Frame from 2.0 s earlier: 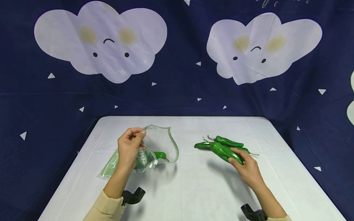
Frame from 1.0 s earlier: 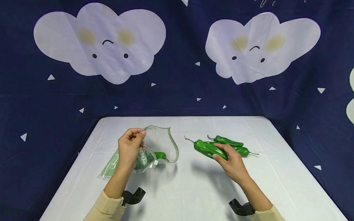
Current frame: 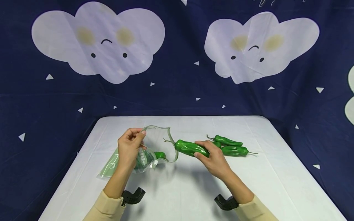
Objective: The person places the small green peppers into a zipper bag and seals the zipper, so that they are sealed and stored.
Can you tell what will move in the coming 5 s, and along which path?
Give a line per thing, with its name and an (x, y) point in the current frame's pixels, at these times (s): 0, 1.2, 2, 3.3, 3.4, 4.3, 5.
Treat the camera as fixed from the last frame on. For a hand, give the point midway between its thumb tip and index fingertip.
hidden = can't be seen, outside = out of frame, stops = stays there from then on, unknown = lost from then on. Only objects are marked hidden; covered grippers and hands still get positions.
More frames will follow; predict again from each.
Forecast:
green pepper: (191, 149) (175, 146) (166, 145) (154, 146) (153, 146) (143, 158) hidden
right hand: (195, 148) (178, 145) (169, 143) (157, 143) (157, 143) (162, 144) (175, 143)

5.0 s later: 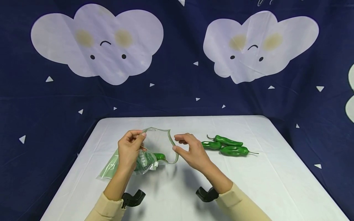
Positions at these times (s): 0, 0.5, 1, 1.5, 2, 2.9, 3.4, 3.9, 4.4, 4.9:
right hand: (174, 143) (182, 143) (189, 142) (201, 141) (213, 142) (230, 142) (237, 144) (241, 146) (242, 150) (242, 154)

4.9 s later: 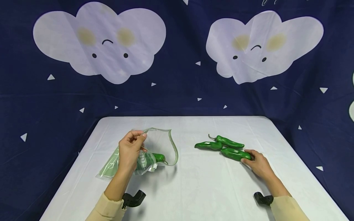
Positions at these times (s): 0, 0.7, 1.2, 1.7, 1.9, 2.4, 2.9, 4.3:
green pepper: (236, 155) (237, 156) (231, 151) (223, 149) (219, 148) (211, 148) (202, 148) (171, 146)
right hand: (244, 155) (244, 156) (240, 152) (232, 151) (229, 150) (221, 150) (213, 149) (180, 146)

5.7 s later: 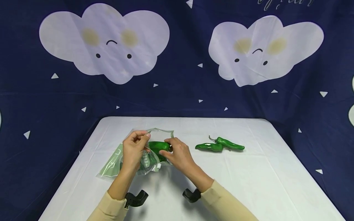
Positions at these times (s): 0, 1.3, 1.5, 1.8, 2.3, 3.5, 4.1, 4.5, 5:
right hand: (163, 147) (164, 147) (169, 146) (177, 146) (187, 146) (210, 143) (214, 144) (216, 145) (217, 146)

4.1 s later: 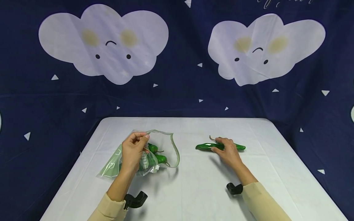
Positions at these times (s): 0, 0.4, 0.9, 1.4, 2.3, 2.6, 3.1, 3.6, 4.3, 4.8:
right hand: (215, 144) (216, 145) (218, 146) (220, 148) (221, 152) (221, 152) (222, 152) (222, 152) (219, 151) (217, 151)

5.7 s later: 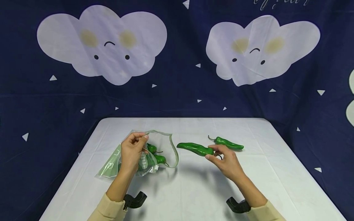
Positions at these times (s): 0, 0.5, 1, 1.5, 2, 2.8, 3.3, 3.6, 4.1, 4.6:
green pepper: (196, 149) (185, 150) (174, 150) (165, 148) (159, 149) (154, 149) (152, 149) stops
right hand: (208, 152) (197, 153) (186, 153) (176, 151) (170, 151) (161, 150) (157, 149) (155, 149) (154, 148) (159, 148)

